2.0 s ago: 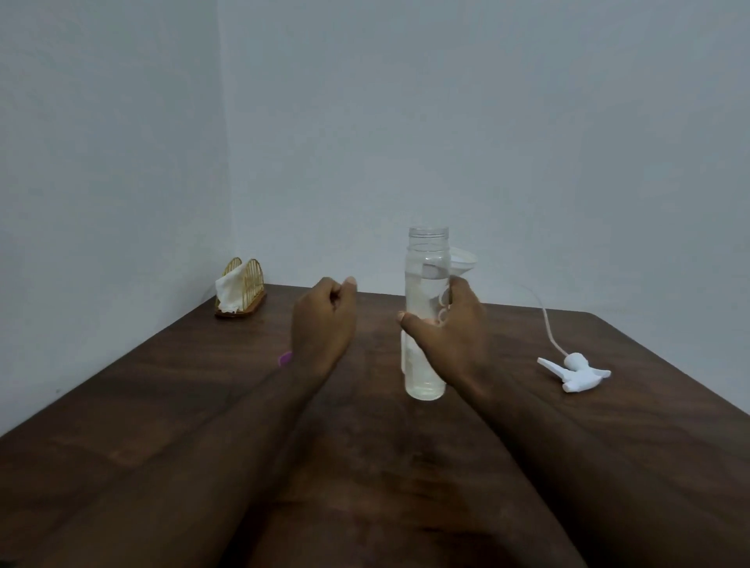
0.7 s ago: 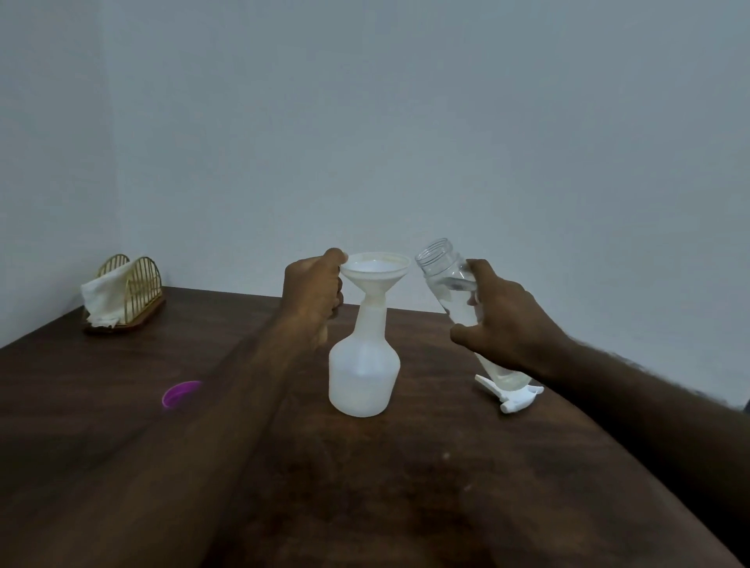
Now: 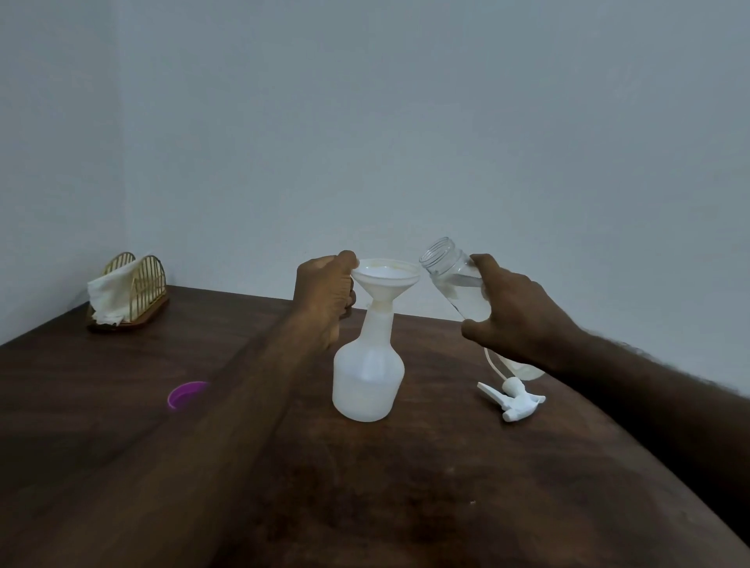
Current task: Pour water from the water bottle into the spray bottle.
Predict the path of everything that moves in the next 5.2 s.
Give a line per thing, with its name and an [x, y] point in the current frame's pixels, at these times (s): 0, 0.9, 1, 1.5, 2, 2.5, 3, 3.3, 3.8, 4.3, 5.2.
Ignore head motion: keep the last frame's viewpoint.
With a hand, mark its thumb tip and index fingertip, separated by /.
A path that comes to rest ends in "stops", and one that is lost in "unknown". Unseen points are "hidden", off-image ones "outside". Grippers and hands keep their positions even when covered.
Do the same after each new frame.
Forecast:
clear plastic water bottle: [483, 309] [488, 295] [487, 294] [490, 289] [491, 285] [493, 283] [494, 282] [494, 282] [494, 281] [495, 279] [495, 274]
right hand: [463, 317]/[465, 257] [480, 302]/[463, 247] [480, 303]/[464, 249] [481, 298]/[463, 245] [484, 293]/[463, 243] [487, 293]/[463, 243] [488, 291]/[462, 240] [487, 291]/[462, 242] [486, 291]/[462, 243] [490, 288]/[461, 240] [491, 284]/[460, 238]

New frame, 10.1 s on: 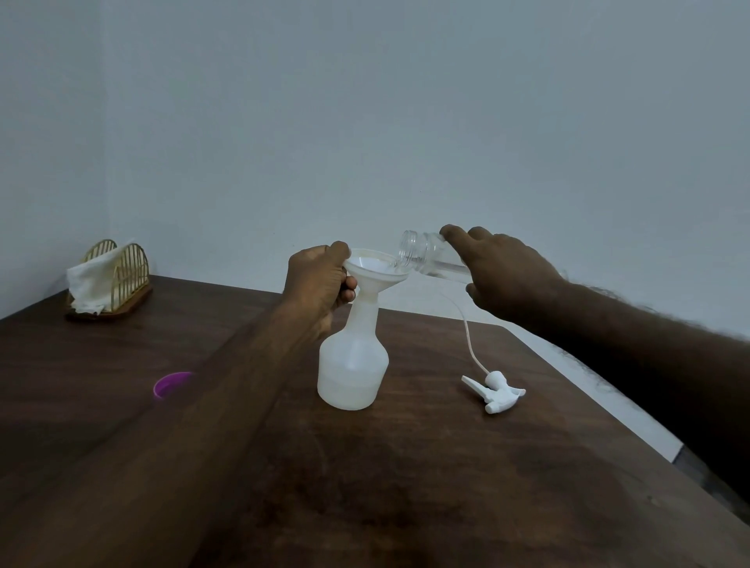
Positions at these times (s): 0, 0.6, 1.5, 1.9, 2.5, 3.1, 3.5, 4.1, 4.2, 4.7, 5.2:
clear plastic water bottle: [483, 262] [480, 260] [483, 258] [482, 257] [483, 254] [481, 234] [476, 216] [467, 228] [476, 219] [464, 221] [473, 236]
right hand: [478, 270]/[446, 229] [477, 266]/[444, 225] [481, 267]/[444, 224] [481, 265]/[442, 224] [479, 264]/[440, 221] [487, 248]/[431, 208] [474, 236]/[418, 199] [475, 246]/[430, 184] [478, 238]/[440, 188] [470, 236]/[438, 203] [476, 256]/[463, 210]

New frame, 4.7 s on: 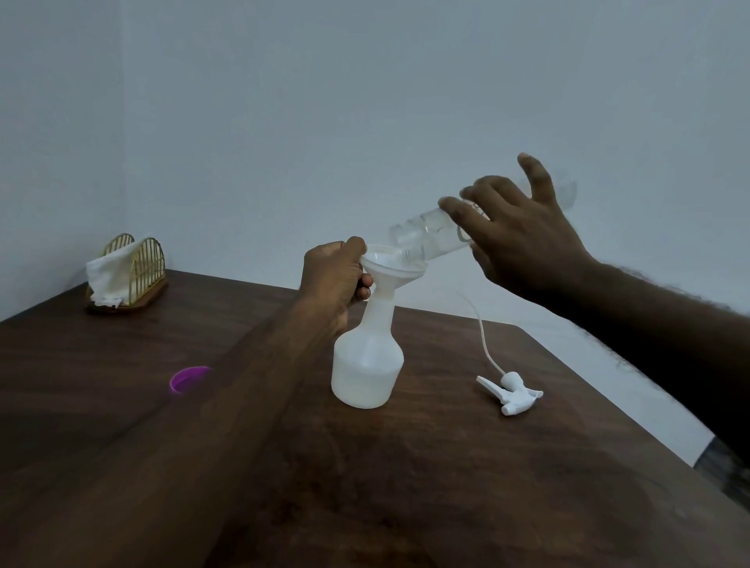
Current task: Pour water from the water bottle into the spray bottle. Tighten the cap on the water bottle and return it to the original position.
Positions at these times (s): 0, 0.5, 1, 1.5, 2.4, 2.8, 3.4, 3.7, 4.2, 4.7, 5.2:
clear plastic water bottle: [484, 217] [493, 233] [498, 225] [501, 239] [498, 262] [456, 351] [323, 344] [291, 335] [293, 338] [295, 334] [285, 337]
purple bottle cap: [190, 378] [190, 378] [190, 378] [190, 378] [190, 378] [190, 378] [190, 378] [201, 390] [200, 276] [219, 282] [242, 285]
white plastic funnel: [391, 266] [390, 267] [391, 267] [390, 268] [391, 268] [378, 277] stops
left hand: [362, 252]/[364, 255] [361, 253]/[362, 255] [361, 253]/[362, 255] [362, 251]/[363, 253] [361, 252]/[361, 256] [334, 223]/[345, 267] [257, 358]/[235, 346] [212, 407]/[226, 362] [240, 280]/[204, 247] [254, 289]/[217, 267] [285, 302]/[222, 226]
right hand: [490, 232]/[457, 198] [495, 252]/[483, 205] [498, 242]/[480, 198] [495, 261]/[489, 215] [491, 285]/[497, 237] [438, 354]/[469, 330] [295, 353]/[342, 323] [260, 337]/[313, 314] [282, 344]/[330, 308] [272, 365]/[296, 335] [316, 268]/[335, 295]

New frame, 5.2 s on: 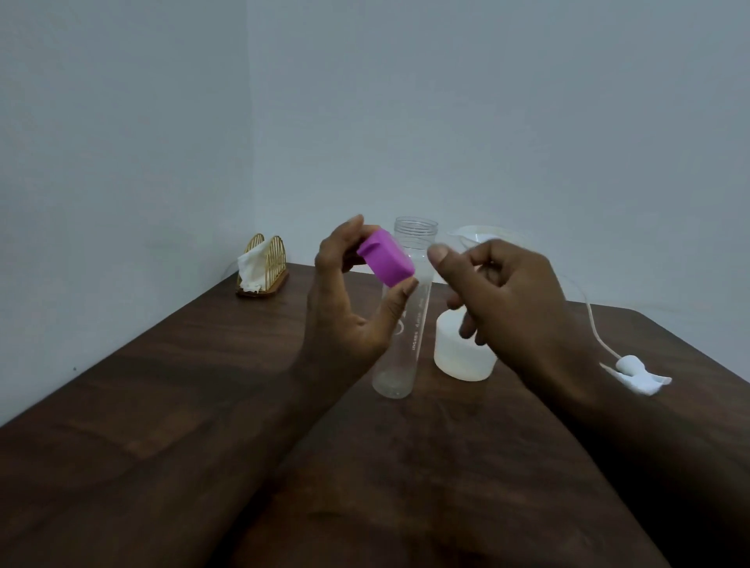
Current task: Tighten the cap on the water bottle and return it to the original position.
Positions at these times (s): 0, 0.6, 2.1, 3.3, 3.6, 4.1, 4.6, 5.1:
clear plastic water bottle: [405, 308] [405, 308] [396, 312] [392, 313] [389, 313] [386, 311] [385, 314] [383, 303]
purple bottle cap: [387, 258] [446, 202] [406, 229] [401, 230] [401, 230] [393, 231] [391, 227] [388, 220]
left hand: [407, 276]/[357, 216] [438, 316]/[359, 245] [421, 342]/[401, 289] [416, 350]/[402, 298] [412, 346]/[394, 293] [409, 347]/[396, 296] [416, 338]/[393, 300] [411, 325]/[382, 298]
right hand: [437, 245]/[449, 270] [427, 206]/[430, 177] [412, 239]/[375, 232] [369, 180]/[403, 211] [382, 169]/[408, 204] [377, 232]/[367, 209] [356, 220]/[395, 230] [358, 208]/[392, 208]

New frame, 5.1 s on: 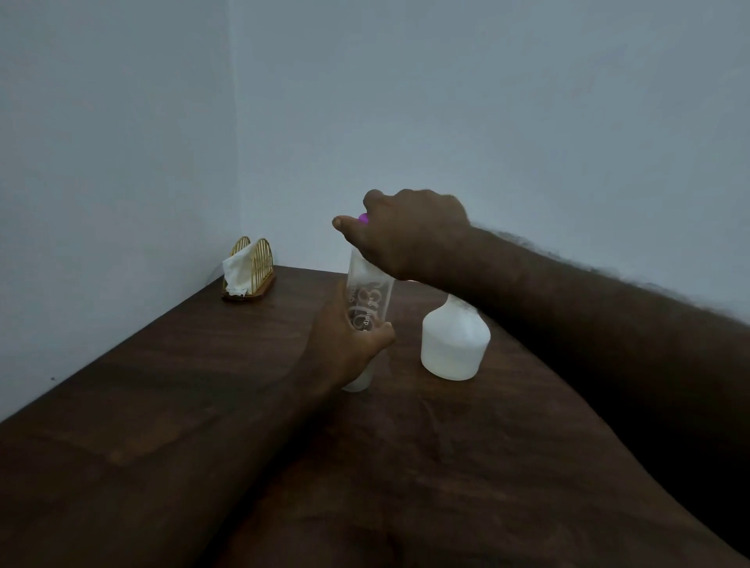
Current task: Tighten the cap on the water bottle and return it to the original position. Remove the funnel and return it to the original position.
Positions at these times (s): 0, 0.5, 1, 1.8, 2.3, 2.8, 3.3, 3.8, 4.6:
clear plastic water bottle: [367, 305] [349, 286] [325, 252] [331, 231] stops
purple bottle cap: [370, 221] [353, 216] [325, 198] [330, 190] stops
left hand: [396, 325]/[367, 299] [344, 337]/[333, 313] [315, 285]/[324, 280] [321, 270]/[318, 265] [315, 282]/[311, 289] [381, 342]/[379, 322] [485, 326]/[449, 295] [482, 322]/[458, 297] [480, 324]/[456, 299]
right hand: [340, 210]/[375, 209] [322, 298]/[352, 284] [313, 279]/[333, 274] [319, 263]/[338, 258] [325, 284]/[343, 280] [377, 346]/[378, 347] [465, 305]/[489, 289] [490, 237]/[539, 203] [498, 228]/[500, 280]

